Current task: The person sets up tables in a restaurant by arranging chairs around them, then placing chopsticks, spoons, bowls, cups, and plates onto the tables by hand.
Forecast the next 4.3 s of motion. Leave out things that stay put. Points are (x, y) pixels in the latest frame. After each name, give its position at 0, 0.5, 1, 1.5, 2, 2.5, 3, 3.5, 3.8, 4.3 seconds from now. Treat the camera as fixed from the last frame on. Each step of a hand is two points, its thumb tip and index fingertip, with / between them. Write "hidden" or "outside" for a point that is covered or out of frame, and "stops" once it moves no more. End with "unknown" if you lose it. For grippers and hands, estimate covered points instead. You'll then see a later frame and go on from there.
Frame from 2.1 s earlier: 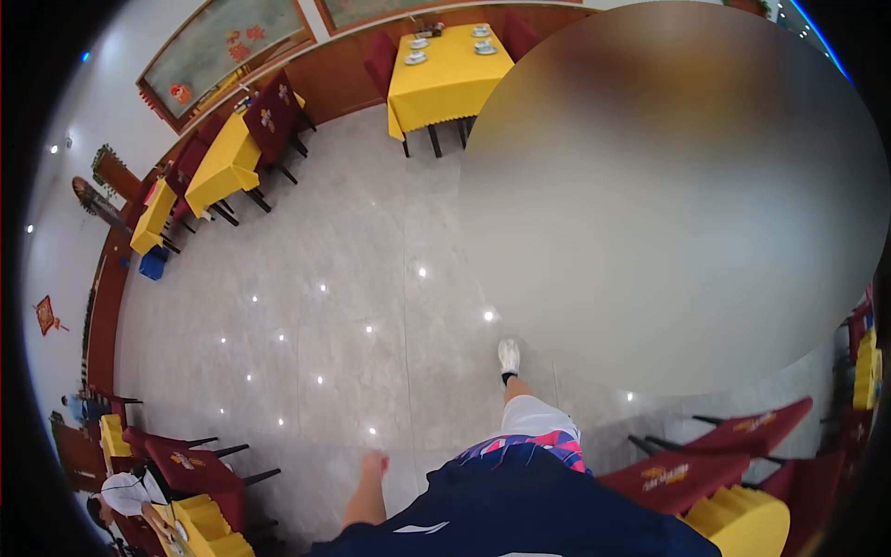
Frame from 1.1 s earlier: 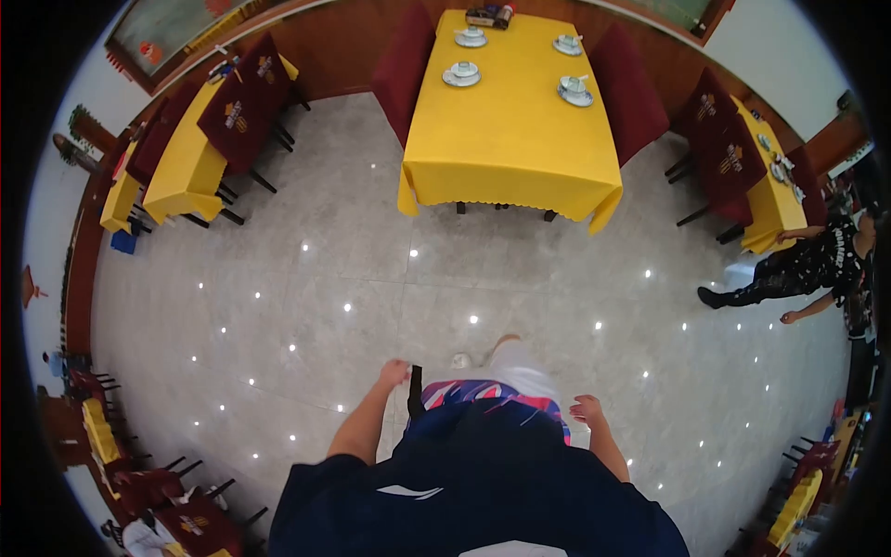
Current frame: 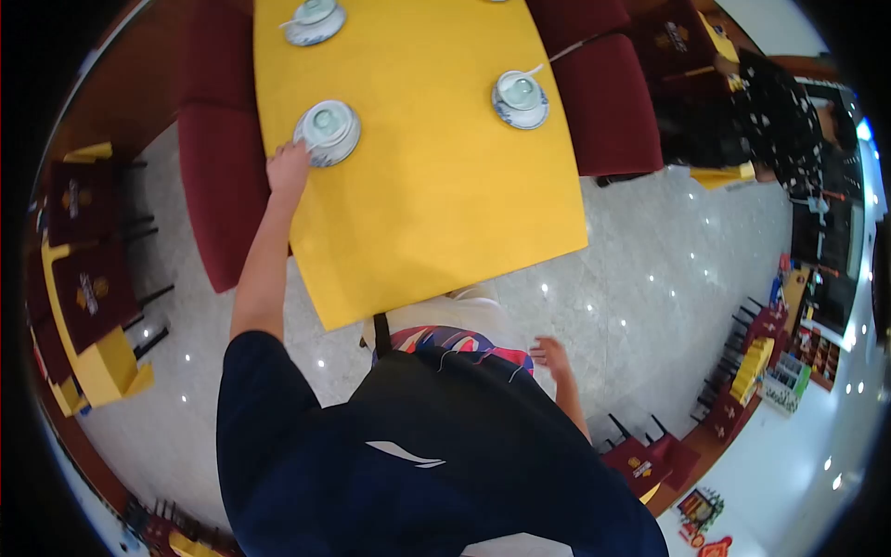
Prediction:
white ceramic soup spoon: (315, 141) (350, 244) (411, 333) (383, 299) (230, 382) (118, 328) (79, 214) (97, 116) (119, 66) (156, 4)
white ceramic soup spoon: (530, 74) (530, 74) (524, 75) (558, 102) (248, 381) (126, 331) (80, 225) (93, 115) (117, 64) (156, 1)
left hand: (307, 154)/(300, 149) (331, 270)/(335, 273) (443, 344)/(438, 335) (380, 320)/(410, 331) (237, 406)/(239, 378) (120, 332)/(129, 323) (76, 229)/(85, 231) (92, 116)/(88, 134) (118, 68)/(107, 84) (155, 8)/(141, 19)
right hand: (541, 338)/(535, 338) (568, 178)/(572, 184) (526, 57)/(529, 66) (590, 107)/(587, 114) (283, 373)/(282, 382) (147, 344)/(150, 339) (89, 248)/(94, 258) (93, 120)/(99, 137) (251, 18)/(256, 31) (292, 16)/(285, 25)

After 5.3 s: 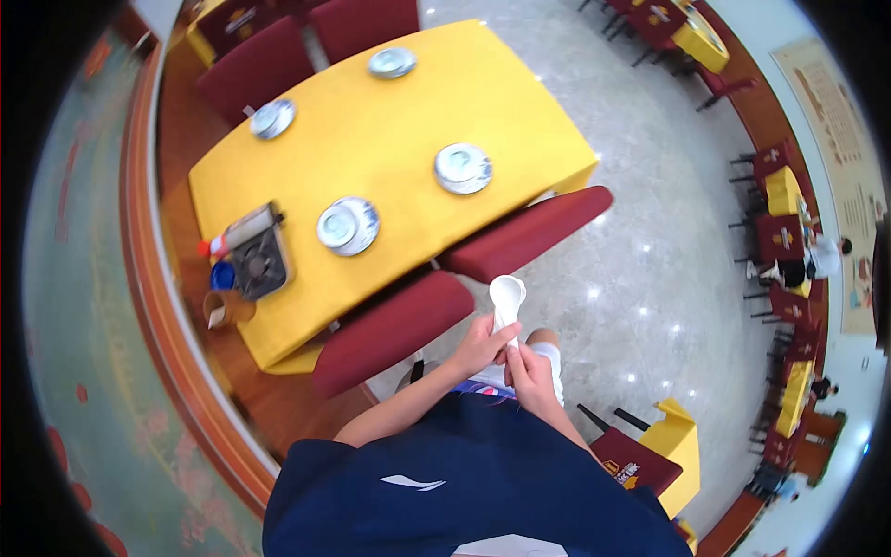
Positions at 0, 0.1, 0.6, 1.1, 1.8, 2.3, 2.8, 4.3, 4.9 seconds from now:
white ceramic soup spoon: (517, 292) (571, 291) (696, 239) (710, 142) (648, 41) outside outside hidden outside
white ceramic soup spoon: (505, 302) (556, 299) (684, 236) (712, 147) (647, 43) outside outside hidden outside
white ceramic soup spoon: (252, 114) (252, 114) (252, 114) (252, 114) (252, 114) (252, 114) (252, 114) (256, 112) outside
left hand: (517, 324)/(515, 333) (566, 318)/(561, 329) (696, 252)/(693, 263) (718, 153)/(715, 159) (656, 45)/(662, 55) outside outside unknown
right hand: (511, 351)/(502, 362) (559, 341)/(549, 348) (695, 269)/(687, 279) (716, 163)/(711, 173) (663, 54)/(668, 69) outside outside (251, 104)/(250, 110) outside

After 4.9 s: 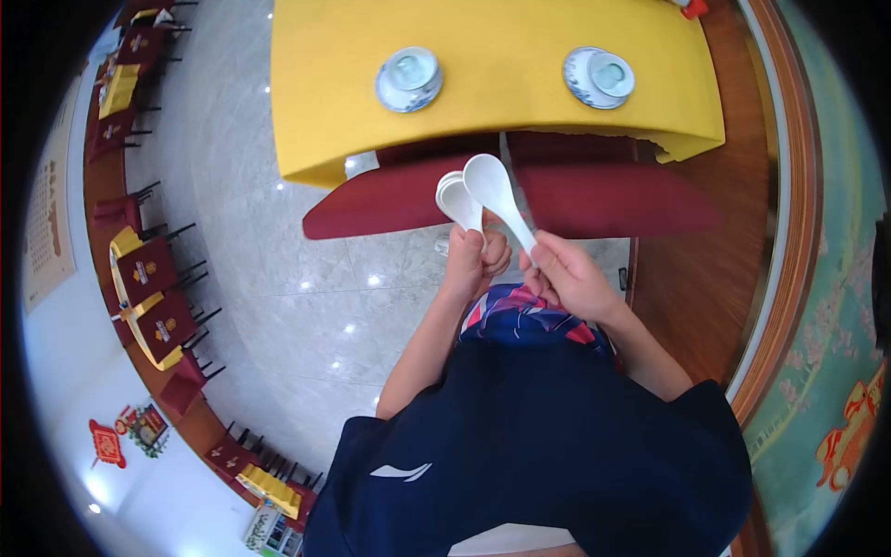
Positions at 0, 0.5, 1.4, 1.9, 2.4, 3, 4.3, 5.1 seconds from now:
white ceramic soup spoon: (451, 192) (236, 310) (158, 321) (126, 267) (104, 244) (103, 250) (122, 274) hidden
white ceramic soup spoon: (497, 196) (248, 315) hidden hidden hidden hidden hidden hidden
left hand: (462, 228)/(516, 218) (248, 314)/(257, 327) (156, 313)/(159, 318) (127, 266)/(128, 272) (106, 242)/(106, 247) (101, 247)/(102, 248) (119, 207)/(120, 203) (126, 203)/(130, 202)
right hand: (536, 249)/(527, 269) (266, 344)/(273, 339) (154, 325)/(156, 321) (122, 263)/(124, 265) (101, 244)/(104, 243) (102, 250)/(104, 249) (120, 276)/(122, 275) (132, 222)/(136, 222)

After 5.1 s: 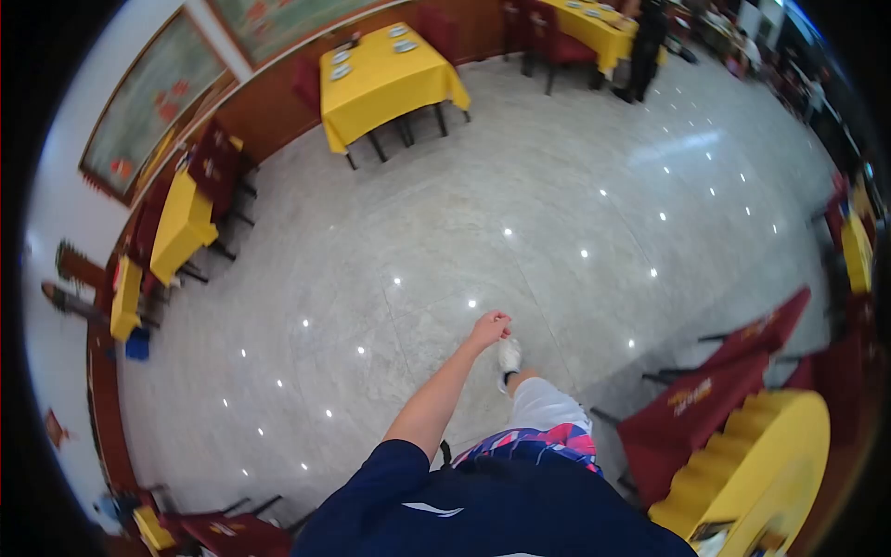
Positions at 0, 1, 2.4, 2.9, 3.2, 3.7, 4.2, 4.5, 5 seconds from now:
small green drinking glass: (340, 71) (340, 71) (340, 71) (343, 55) (357, 60) (361, 72) (355, 68) stops
small green drinking glass: (340, 57) (340, 57) (340, 57) (340, 57) (340, 57) (340, 57) (340, 52) (347, 56) (300, 53)
left hand: (507, 320)/(507, 322) (348, 209)/(347, 215) (306, 104)/(301, 106) (243, 168)/(244, 173) (242, 162)/(243, 165) (242, 126)/(243, 129) (264, 104)/(265, 106) (268, 86)/(269, 88) (291, 44)/(300, 42)
right hand: (585, 458)/(586, 450) (398, 133)/(400, 135) (340, 57)/(342, 52) (340, 52)/(347, 51) (351, 57)/(355, 60) (354, 73)/(362, 72) (333, 49)/(336, 44) (341, 52)/(343, 51) (295, 45)/(299, 47)

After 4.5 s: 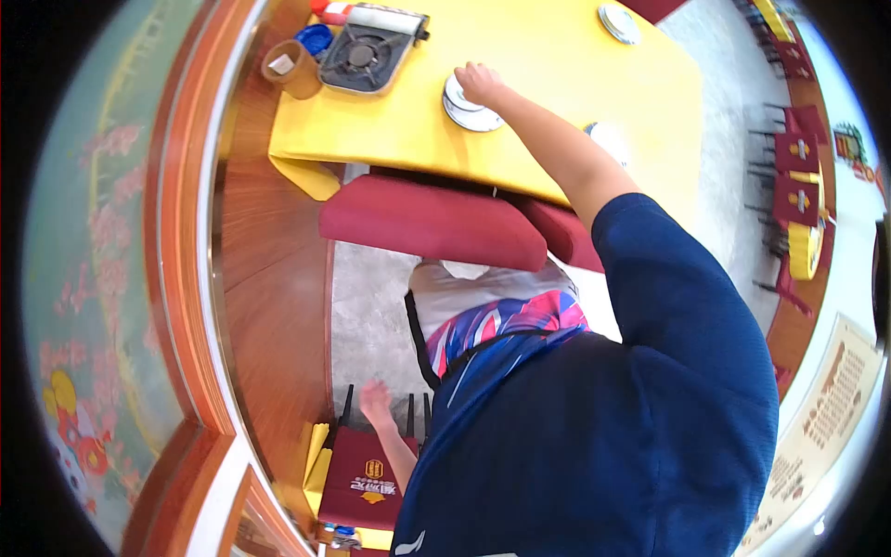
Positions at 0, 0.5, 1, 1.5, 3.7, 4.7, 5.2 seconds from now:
small green drinking glass: (468, 86) (612, 233) (705, 246) (655, 159) (656, 136) stops
small green drinking glass: (618, 19) (618, 19) (618, 19) (618, 19) (676, 11) (721, 123) (673, 158)
left hand: (373, 386)/(372, 381) (624, 261)/(615, 207) (720, 269)/(721, 242) (670, 169)/(663, 155) (674, 16)/(669, 17) (706, 119)/(706, 135) (658, 157)/(665, 176)
right hand: (468, 87)/(463, 80) (653, 243)/(643, 230) (737, 322)/(736, 308) (673, 361)/(665, 358) (758, 69)/(756, 71) outside outside

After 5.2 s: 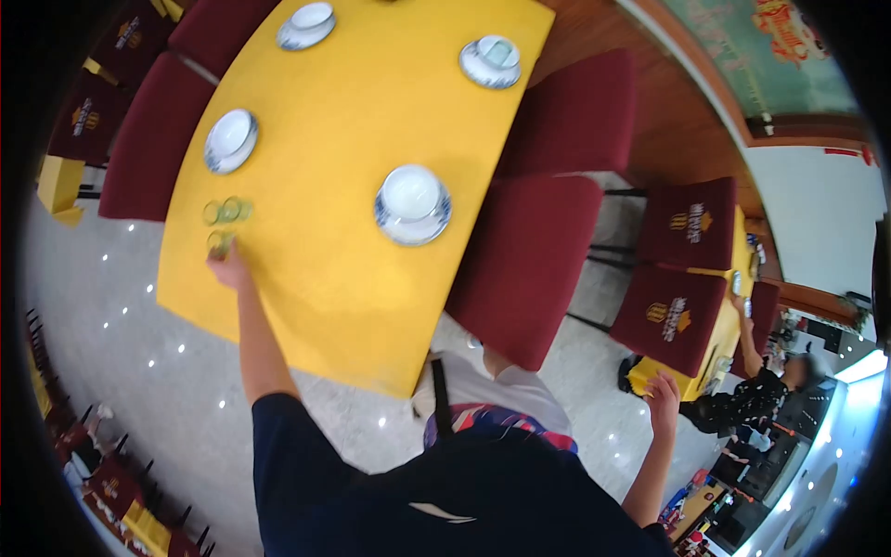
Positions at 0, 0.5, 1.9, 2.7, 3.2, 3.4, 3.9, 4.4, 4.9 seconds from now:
small green drinking glass: (497, 53) (501, 52) (416, 393) (259, 245) (250, 240) stops
left hand: (234, 240)/(214, 251) (367, 453)/(350, 470) (454, 521)/(454, 514) (339, 549)/(342, 542) (148, 398)/(157, 412) (146, 229)/(144, 246) (229, 133)/(224, 146) (133, 235)/(134, 250) (91, 335)/(99, 344)
right hand: (660, 378)/(658, 371) (519, 54)/(516, 40) (423, 431)/(408, 416) (255, 261)/(267, 238) (278, 280)/(282, 260) (307, 345)/(322, 330) (260, 475)/(281, 477) (263, 426)/(267, 422) (233, 370)/(235, 370)

